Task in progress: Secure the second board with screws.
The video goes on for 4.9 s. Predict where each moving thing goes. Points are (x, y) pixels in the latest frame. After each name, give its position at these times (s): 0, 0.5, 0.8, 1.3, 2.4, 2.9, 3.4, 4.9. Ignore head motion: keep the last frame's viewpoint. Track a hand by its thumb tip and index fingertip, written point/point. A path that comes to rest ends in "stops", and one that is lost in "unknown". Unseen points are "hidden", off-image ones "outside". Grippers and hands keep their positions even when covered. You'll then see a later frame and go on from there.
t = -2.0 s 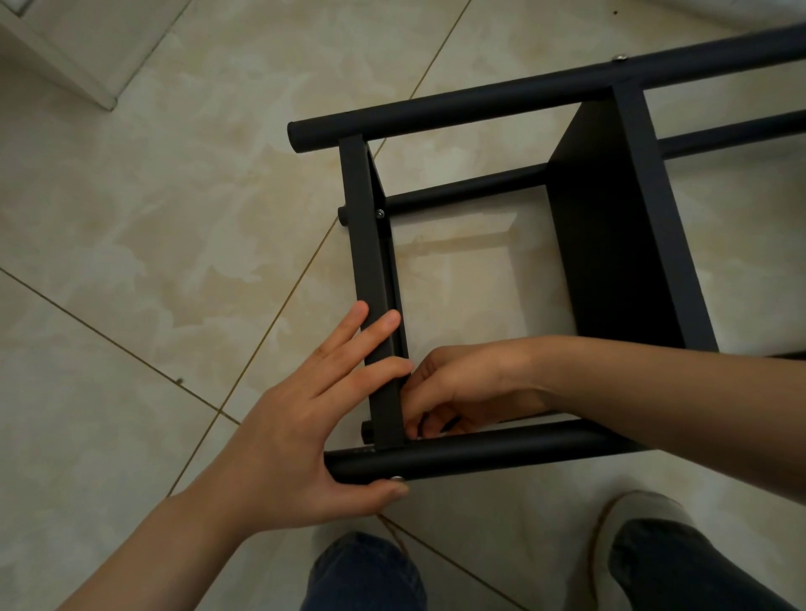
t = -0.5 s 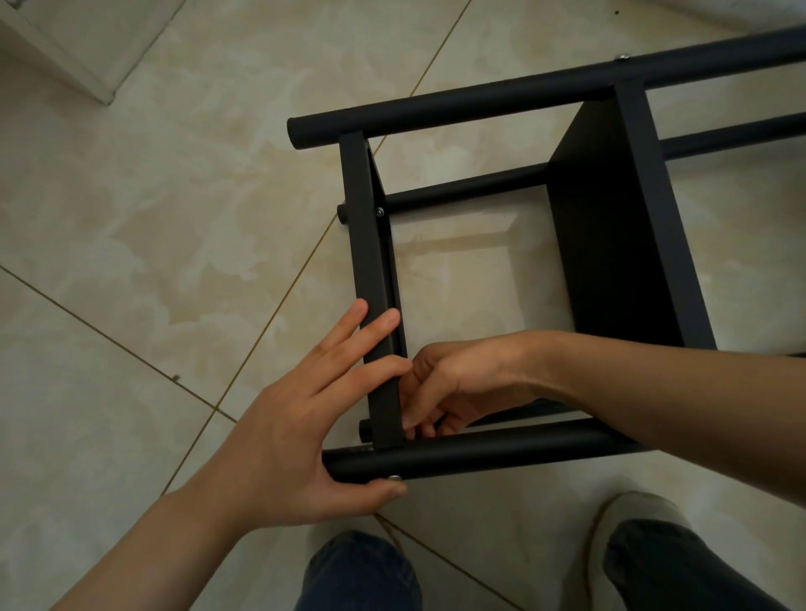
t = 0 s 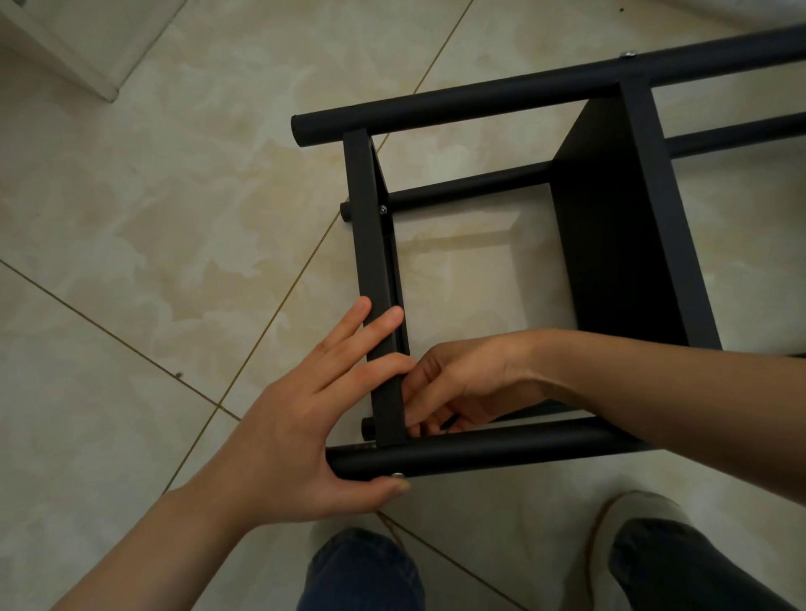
black three-tier shelf rack: (626, 249) (624, 250) (624, 251) (622, 251) (622, 249) (633, 261) (653, 279) outside
left hand: (412, 476)/(417, 360) (414, 475)/(416, 358) (413, 474)/(415, 357) (413, 473)/(414, 358) (413, 475)/(419, 358) (411, 473)/(418, 355) (416, 475)/(371, 345) unknown
right hand: (401, 427)/(407, 435) (404, 426)/(407, 427) (402, 428)/(395, 435) (399, 427)/(397, 431) (408, 432)/(415, 429) (402, 423)/(403, 433) (459, 458)/(440, 438) (585, 349)/(580, 326)

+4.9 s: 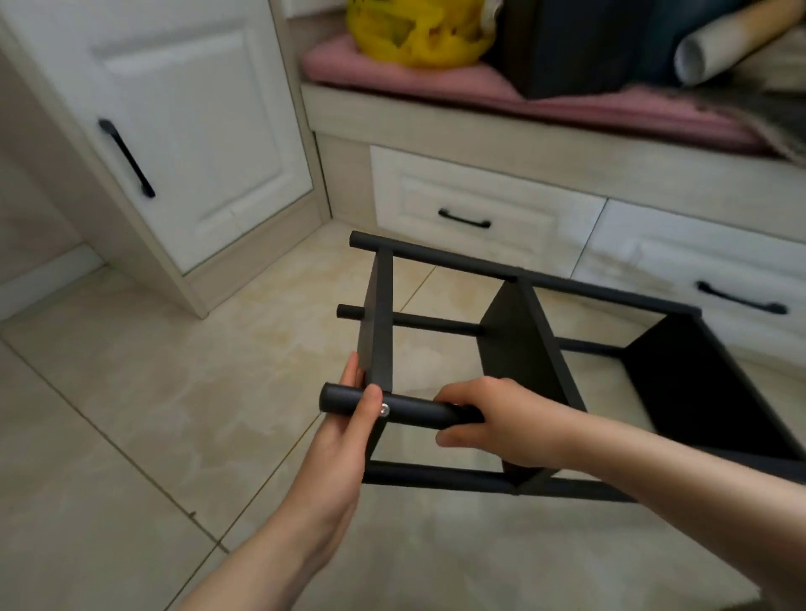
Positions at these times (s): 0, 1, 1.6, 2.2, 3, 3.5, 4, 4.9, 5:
black three-tier shelf rack: (529, 372) (596, 379) hidden (615, 452) (622, 410) (745, 405) (775, 442) outside outside
left hand: (378, 390)/(356, 347) outside unknown
right hand: (432, 437)/(432, 429) (488, 231)/(478, 209) (652, 292)/(617, 279) (767, 225)/(774, 208) (789, 253)/outside outside outside outside outside

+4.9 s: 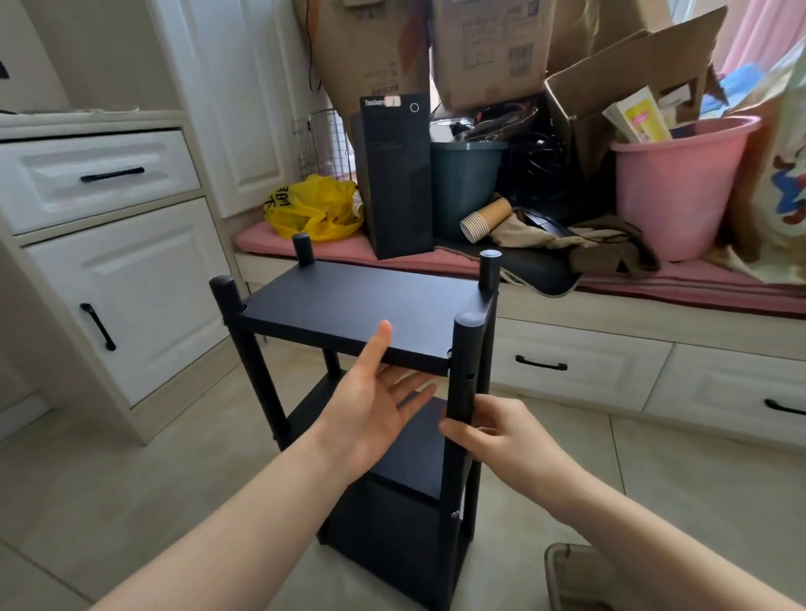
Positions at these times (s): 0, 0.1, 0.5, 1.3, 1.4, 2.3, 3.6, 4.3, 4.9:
black three-tier shelf rack: (388, 447) (396, 441) (413, 436) (413, 431) (413, 430) (423, 445) (430, 439) (430, 432) (395, 440)
translucent gray plastic bin: (594, 586) (594, 586) (594, 586) (594, 586) (594, 586) outside outside stops
left hand: (393, 324)/(428, 334) (396, 315)/(419, 318) (428, 335)/(434, 337) (428, 331)/(447, 333) (433, 332)/(458, 337) (451, 376)/(469, 371) (447, 373)/(461, 365) (453, 377)/(470, 370) (443, 350)/(466, 365)
right hand: (440, 421)/(440, 421) (447, 417)/(441, 416) (464, 404)/(486, 451) (458, 405)/(460, 437) (458, 407)/(450, 418) outside outside outside (498, 548)/(491, 544)

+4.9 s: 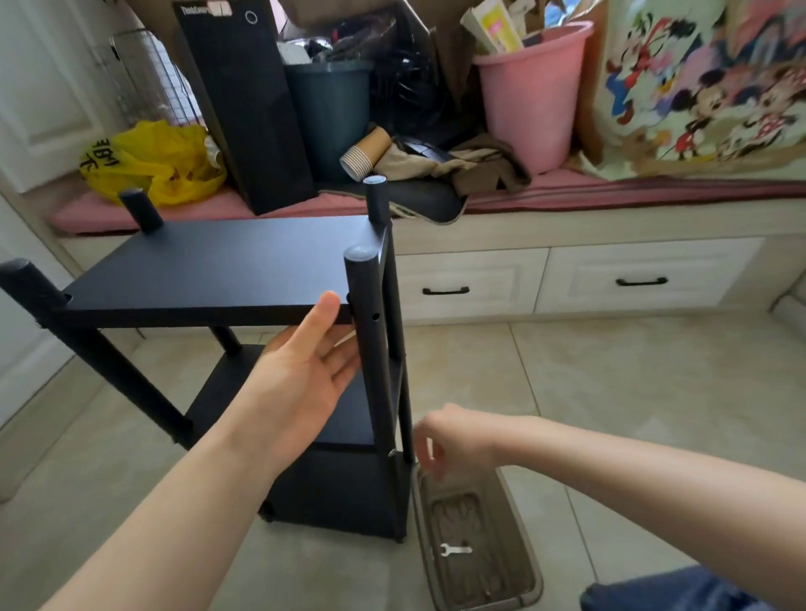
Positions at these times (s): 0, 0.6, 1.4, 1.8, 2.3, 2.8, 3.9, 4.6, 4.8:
black three-tier shelf rack: (309, 403) (288, 399) (292, 393) (293, 394) stops
silver screw: (419, 432) (388, 339) (387, 324) (384, 321) (381, 320) stops
right hand: (438, 466)/(431, 465) (397, 363)/(398, 344) (388, 345)/(396, 333) (375, 338)/(388, 325) (372, 334)/(381, 323) (368, 332)/(380, 322) (380, 330)/(387, 333) (378, 321)/(383, 324) (375, 322)/(382, 327)

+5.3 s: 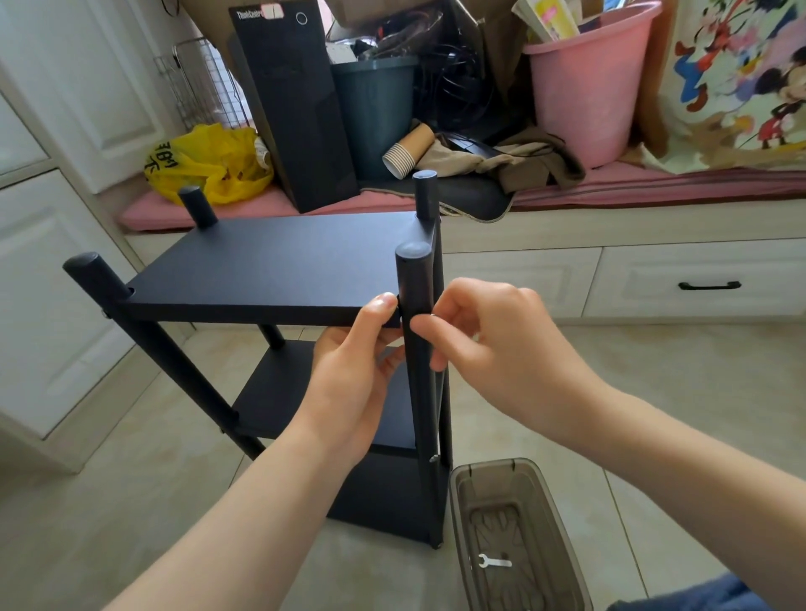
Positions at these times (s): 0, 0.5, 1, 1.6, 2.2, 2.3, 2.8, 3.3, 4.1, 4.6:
black three-tier shelf rack: (339, 397) (340, 397) (341, 399) (344, 396) (336, 403) (335, 403) (335, 403) (337, 402) (332, 403) (323, 410)
right hand: (413, 315)/(435, 338) (413, 316)/(435, 347) (424, 325)/(456, 331) (426, 311)/(447, 336) (429, 309)/(456, 360) (426, 307)/(456, 361) (418, 308)/(455, 344) (416, 314)/(447, 292) (429, 319)/(436, 316) (429, 334)/(442, 322)

